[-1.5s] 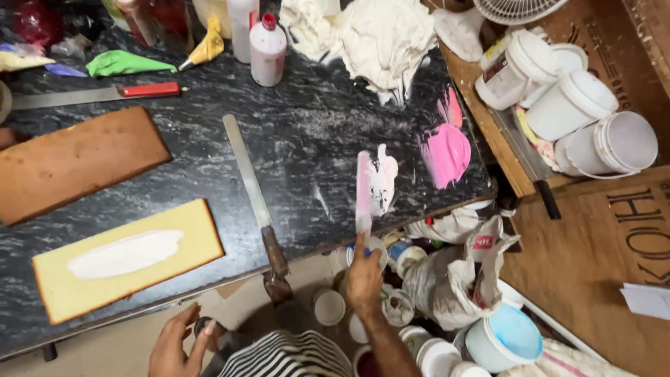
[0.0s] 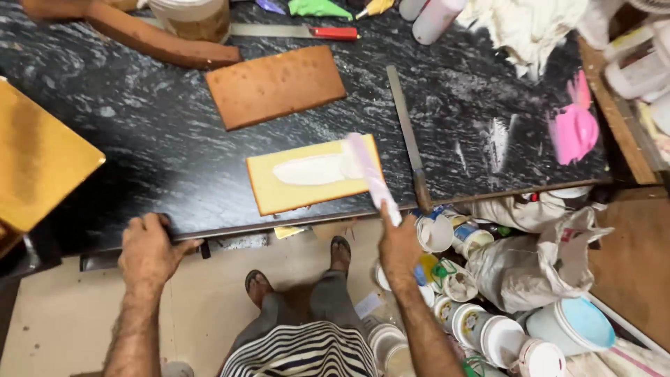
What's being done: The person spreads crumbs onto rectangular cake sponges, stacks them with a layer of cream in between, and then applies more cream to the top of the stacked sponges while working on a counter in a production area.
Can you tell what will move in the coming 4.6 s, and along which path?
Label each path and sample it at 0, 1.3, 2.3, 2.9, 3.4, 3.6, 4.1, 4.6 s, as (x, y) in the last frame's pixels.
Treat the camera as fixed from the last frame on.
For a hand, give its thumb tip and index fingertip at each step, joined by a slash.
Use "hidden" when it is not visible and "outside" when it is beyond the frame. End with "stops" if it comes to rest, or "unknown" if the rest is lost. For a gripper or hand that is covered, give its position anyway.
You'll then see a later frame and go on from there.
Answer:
pink-coated palette knife with blue handle: (380, 191) (272, 211) (383, 191) (396, 186) (275, 224) (377, 195) (303, 234) (477, 150)
right hand: (395, 230)/(385, 203) (284, 257)/(284, 238) (384, 235)/(381, 229) (398, 228)/(394, 200) (290, 269)/(287, 244) (381, 240)/(383, 218) (316, 281)/(309, 254) (479, 177)/(483, 155)

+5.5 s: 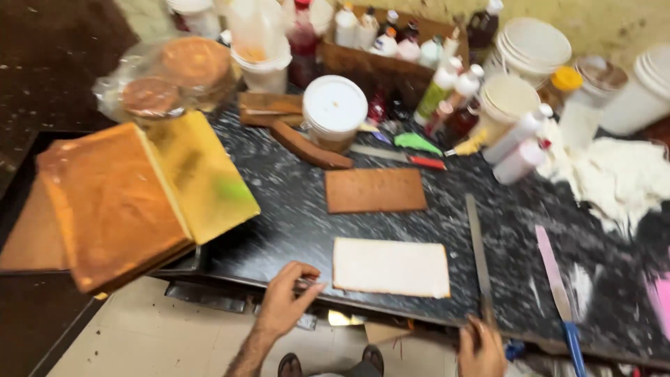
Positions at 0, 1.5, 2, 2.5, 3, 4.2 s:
handful of golden crumbs: hidden hidden (348, 96) (379, 245) (425, 256) (349, 248)
left hand: (319, 286)/(315, 275) (275, 247)/(255, 242) (258, 322)/(252, 315) outside outside outside
right hand: (465, 330)/(471, 318) (331, 132)/(329, 133) (350, 97)/(346, 92) (381, 244)/(377, 247) (428, 259)/(422, 259) (346, 250)/(343, 251)

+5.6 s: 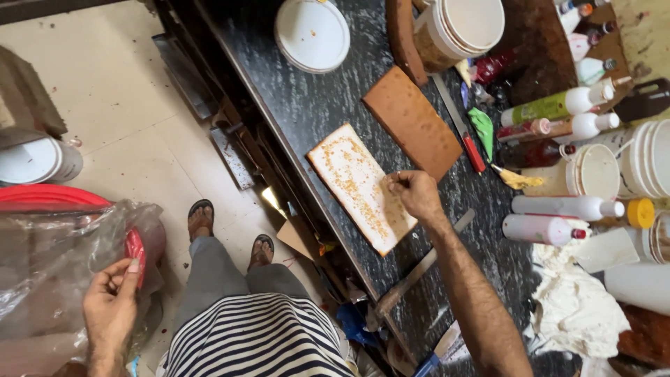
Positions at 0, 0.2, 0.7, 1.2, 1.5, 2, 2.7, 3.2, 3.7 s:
round white bucket lid: (312, 34) (312, 34) (312, 34) (312, 34) (312, 34) (312, 34) (253, 127) (467, 49) (465, 42)
handful of golden crumbs: (394, 184) (367, 158) (405, 198) (407, 234) (404, 228) (367, 181) stops
left hand: (133, 268)/(131, 264) (131, 272)/(128, 269) (134, 274)/(131, 271) (184, 240)/(179, 236) (212, 208)/(208, 201) (282, 69)/(237, 37) (221, 125)/(217, 110) (472, 12)/outside (464, 24)/outside
right hand: (391, 185)/(390, 179) (365, 158)/(363, 158) (409, 199)/(406, 195) (406, 236)/(405, 230) (407, 228)/(405, 220) (469, 36)/(477, 20) (383, 71)/(391, 61) (499, 54)/(505, 54) (486, 51)/(508, 46)

